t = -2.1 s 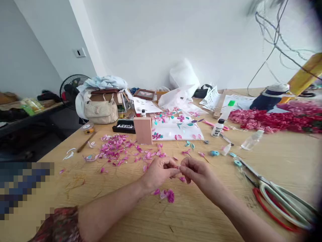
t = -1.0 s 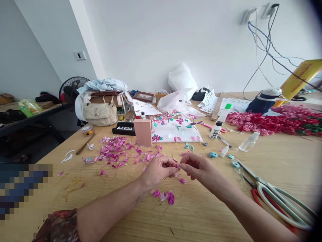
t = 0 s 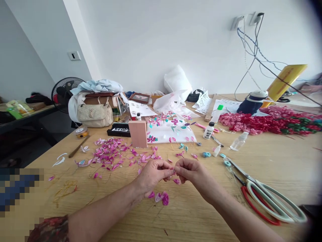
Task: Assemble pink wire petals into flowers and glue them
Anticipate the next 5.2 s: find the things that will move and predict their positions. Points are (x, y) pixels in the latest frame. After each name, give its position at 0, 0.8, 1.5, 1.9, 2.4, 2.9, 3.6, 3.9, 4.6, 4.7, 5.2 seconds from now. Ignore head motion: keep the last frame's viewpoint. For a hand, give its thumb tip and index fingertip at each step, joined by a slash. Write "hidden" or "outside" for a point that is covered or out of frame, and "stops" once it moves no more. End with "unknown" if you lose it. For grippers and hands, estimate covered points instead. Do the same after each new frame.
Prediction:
small pink wire-petal flower: (174, 171) (174, 169) (173, 169) (172, 168) (174, 170) (171, 165) stops
small white glue tube: (217, 151) (217, 151) (217, 151) (217, 151) (218, 150) (209, 155) (182, 168) (180, 170) stops
left hand: (178, 171)/(176, 174) (178, 172)/(176, 175) (176, 171)/(174, 174) (176, 168)/(173, 172) (176, 170)/(174, 173) (175, 166)/(173, 168) (174, 165)/(174, 166) (175, 166)/(175, 168) stops
right hand: (173, 166)/(180, 175) (173, 166)/(179, 173) (172, 165)/(177, 172) (209, 162)/(214, 166) (214, 153)/(218, 156) unknown

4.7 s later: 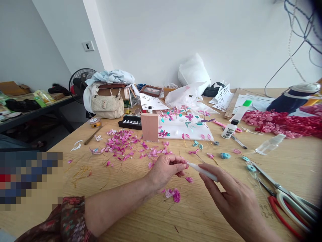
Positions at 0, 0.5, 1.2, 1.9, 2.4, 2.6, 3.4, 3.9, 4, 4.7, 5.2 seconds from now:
small pink wire-petal flower: (186, 164) (185, 164) (187, 166) (187, 166) (187, 165) (187, 166) (187, 166) (187, 166) (188, 166) (191, 169) (193, 171)
small white glue tube: (204, 171) (202, 173) (200, 175) (201, 176) (201, 175) (201, 176) (201, 176) (203, 177) (208, 175) (205, 164) (206, 166)
left hand: (192, 166)/(191, 167) (192, 166)/(190, 167) (194, 169)/(191, 169) (192, 166)/(191, 169) (193, 167)/(191, 169) (196, 169)/(193, 170) (193, 168)/(192, 169) (194, 168)/(192, 169) (194, 168)/(192, 168) (198, 170)/(194, 170) (198, 174)/(195, 173)
right hand: (203, 175)/(198, 168) (202, 176)/(197, 170) (200, 176)/(195, 171) (200, 177)/(195, 172) (200, 176)/(195, 171) (200, 176)/(195, 171) (201, 177)/(195, 173) (203, 177)/(198, 172) (205, 176)/(202, 171) (196, 167)/(192, 158) (195, 168)/(194, 160)

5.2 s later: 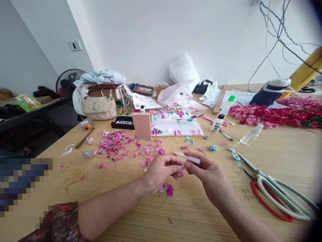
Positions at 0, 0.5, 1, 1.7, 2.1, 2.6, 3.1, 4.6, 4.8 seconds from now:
small pink wire-petal flower: (183, 165) (182, 166) (176, 158) (178, 160) (177, 160) (177, 161) (177, 161) (182, 167) (184, 167)
small white glue tube: (190, 158) (189, 158) (207, 165) (193, 166) (192, 166) (192, 165) (192, 165) (194, 159) (195, 159)
left hand: (187, 167)/(185, 167) (186, 170)/(187, 168) (180, 162)/(180, 159) (183, 165)/(184, 161) (183, 165)/(184, 161) (183, 165)/(183, 161) (182, 166)/(183, 162) (187, 171)/(188, 167) (186, 172)/(189, 167)
right hand: (184, 161)/(184, 154) (184, 162)/(184, 154) (200, 167)/(197, 161) (190, 169)/(185, 163) (190, 169)/(184, 165) (190, 168)/(184, 164) (190, 166)/(185, 163) (187, 164)/(187, 155) (187, 164)/(187, 156)

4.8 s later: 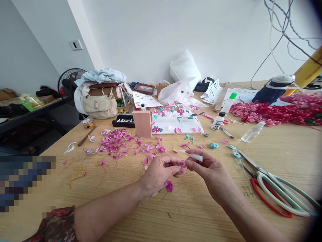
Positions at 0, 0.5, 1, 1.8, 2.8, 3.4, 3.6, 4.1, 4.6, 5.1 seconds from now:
small pink wire-petal flower: (183, 164) (182, 164) (174, 154) (175, 154) (175, 155) (176, 157) (177, 158) (176, 157) stops
small white glue tube: (194, 156) (191, 155) (196, 161) (195, 164) (192, 166) (192, 167) (190, 168) (192, 168) stops
left hand: (185, 168)/(188, 164) (186, 168)/(186, 165) (177, 157)/(176, 156) (179, 158)/(178, 157) (180, 159)/(180, 157) (182, 160)/(181, 159) (182, 162)/(182, 160) (181, 160)/(181, 159) (176, 157)/(176, 155) (177, 158)/(177, 157)
right hand: (186, 160)/(187, 153) (185, 160)/(185, 152) (196, 162)/(189, 159) (192, 165)/(186, 162) (187, 169)/(182, 165) (190, 169)/(183, 164) (187, 170)/(180, 165) (189, 169)/(183, 165) stops

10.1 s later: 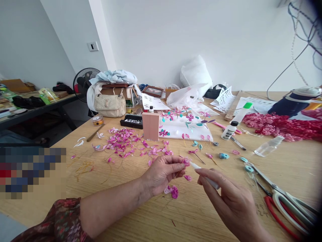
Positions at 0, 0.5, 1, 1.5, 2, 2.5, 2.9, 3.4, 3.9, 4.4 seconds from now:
small pink wire-petal flower: (186, 162) (185, 162) (186, 162) (186, 163) (196, 171) (191, 166) (191, 165) (189, 162) (189, 163) (190, 166)
small white glue tube: (205, 176) (204, 176) (206, 174) (220, 154) (257, 137) (231, 140) (233, 144) stops
left hand: (188, 166)/(188, 164) (188, 165)/(188, 164) (187, 166)/(186, 163) (189, 167)/(189, 165) (200, 175)/(199, 173) (192, 169)/(193, 166) (193, 170)/(192, 167) (191, 165)/(191, 163) (191, 167)/(193, 165) (194, 170)/(193, 168)
right hand: (203, 180)/(195, 172) (202, 179)/(196, 174) (203, 177)/(196, 173) (228, 163)/(220, 156) (250, 136)/(251, 143) (226, 138)/(227, 135) (225, 145)/(226, 144) (220, 161)/(217, 164) (190, 163)/(191, 171) (191, 165)/(194, 175)

